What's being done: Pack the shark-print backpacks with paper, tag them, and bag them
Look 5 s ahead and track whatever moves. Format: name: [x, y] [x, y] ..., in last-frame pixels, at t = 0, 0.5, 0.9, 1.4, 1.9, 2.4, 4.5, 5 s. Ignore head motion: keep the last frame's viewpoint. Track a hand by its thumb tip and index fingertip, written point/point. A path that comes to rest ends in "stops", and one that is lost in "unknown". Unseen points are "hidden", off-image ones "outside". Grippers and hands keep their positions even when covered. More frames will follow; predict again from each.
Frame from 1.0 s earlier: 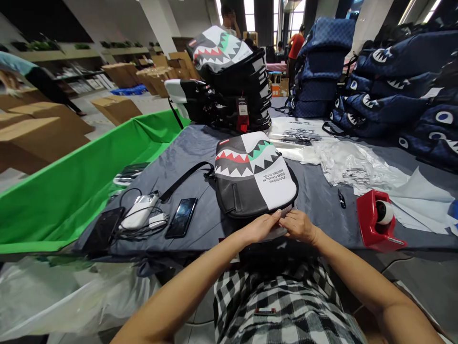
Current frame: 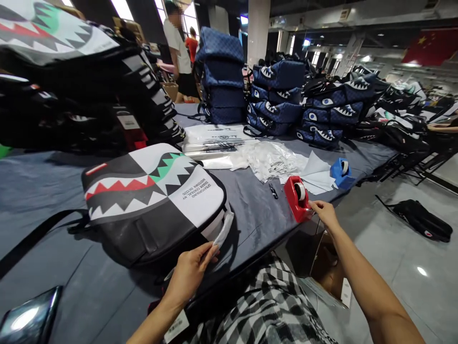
black and white shark-print backpack: [157, 205] [162, 205] [167, 204] [170, 203] [169, 204] [167, 207] [157, 219] [157, 219]
white paper handle wrap: [224, 229] [227, 228] [222, 239] [225, 233] [224, 233] [226, 231] hidden hidden
piece of clear tape: hidden [314, 215] [234, 246] [224, 244] [223, 241] hidden hidden hidden
left hand: [219, 245]/[220, 247] [222, 247]/[222, 246] [233, 262]/[224, 253] [222, 247]/[221, 260] [221, 250]/[219, 237] [214, 269]/[226, 251] unknown
right hand: [310, 201]/[310, 207] [314, 213]/[315, 220] [231, 247]/[235, 251] [220, 251]/[224, 250] [227, 251]/[232, 256] [241, 239]/[235, 239] [318, 186]/[319, 189] [315, 181]/[318, 186]

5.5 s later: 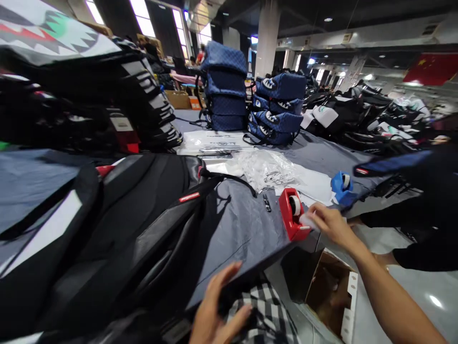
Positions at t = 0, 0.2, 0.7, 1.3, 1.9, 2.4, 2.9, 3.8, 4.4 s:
white tissue paper sheet: [312, 217] [298, 255] [205, 314] outside outside outside [203, 330] [143, 319] [162, 324]
left hand: [262, 305]/[247, 258] [275, 291]/[269, 268] [167, 338]/[181, 328] outside/[100, 334] [120, 323]/[118, 328] [123, 320]/[134, 299] [173, 291]/[170, 288] [181, 307]/[185, 310] [133, 328]/[155, 313]
right hand: [306, 216]/[308, 219] [262, 285]/[264, 275] [205, 298]/[213, 299] [171, 333]/[173, 337] [161, 307]/[154, 321] [197, 329]/outside [186, 313]/[196, 313] [140, 302]/[175, 290] [162, 298]/[187, 288]

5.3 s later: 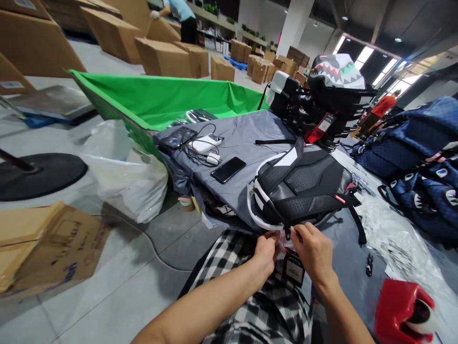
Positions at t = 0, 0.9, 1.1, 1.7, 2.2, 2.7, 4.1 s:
white tissue paper sheet: [279, 244] [286, 253] [282, 249] [287, 244] [288, 247] [292, 263] [279, 247]
right hand: [294, 227]/[294, 237] [293, 241]/[291, 236] [289, 234]/[288, 238] [288, 244]/[296, 235] [306, 237]/[302, 241] [297, 234]/[295, 237] [288, 253]/[282, 229]

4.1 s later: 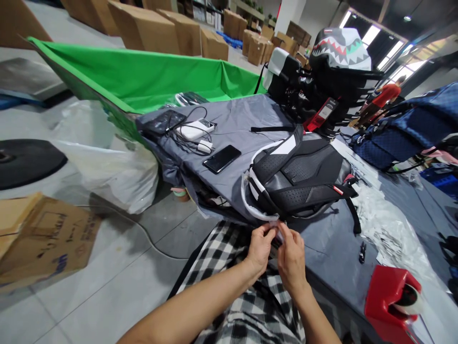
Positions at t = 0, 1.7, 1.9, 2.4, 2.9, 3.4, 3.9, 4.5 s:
white tissue paper sheet: [276, 239] [276, 234] [274, 233] [278, 242] [279, 241] [277, 248] [290, 258] [287, 255]
left hand: [280, 228]/[281, 224] [277, 221]/[273, 227] [276, 221]/[275, 223] [281, 225]/[280, 234] [281, 224]/[282, 236] [284, 226]/[285, 223] [292, 230]/[287, 228] [289, 231]/[278, 229]
right hand: [286, 244]/[280, 221] [284, 223]/[283, 230] [285, 221]/[284, 230] [285, 224]/[282, 232] [281, 231]/[279, 230] [286, 224]/[285, 232] [308, 233]/[306, 234] [422, 331]/[404, 338]

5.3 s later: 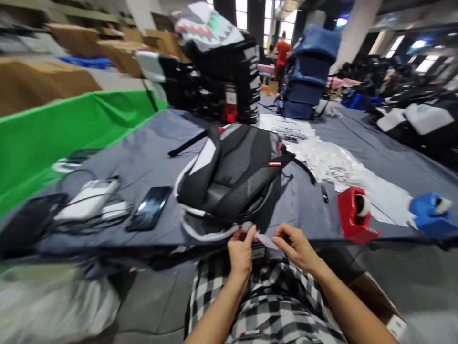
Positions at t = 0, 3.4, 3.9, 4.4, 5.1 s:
black and white shark-print backpack: [230, 177] [251, 182] [251, 188] [251, 186] [244, 182]
left hand: [255, 226]/[251, 228] [199, 133]/[194, 142] [195, 141]/[195, 148] [197, 148]/[200, 157] [197, 107]/[188, 120]
right hand: [274, 236]/[279, 241] [225, 149]/[213, 138] [234, 120]/[231, 134] [202, 157]/[209, 161] [212, 139]/[204, 137]

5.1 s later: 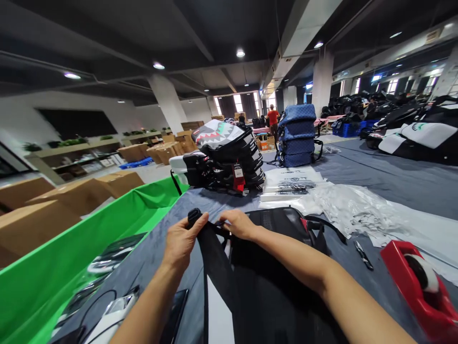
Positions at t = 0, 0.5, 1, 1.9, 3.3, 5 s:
black and white shark-print backpack: [265, 282] [275, 278] [275, 268] [280, 291] [279, 291] [268, 258]
left hand: [209, 215]/[203, 223] [259, 214]/[251, 219] unknown
right hand: [225, 226]/[218, 227] [302, 283]/[303, 286] [300, 212]/[304, 213] [297, 220]/[303, 211] [282, 234]/[281, 226] [244, 219]/[245, 216]

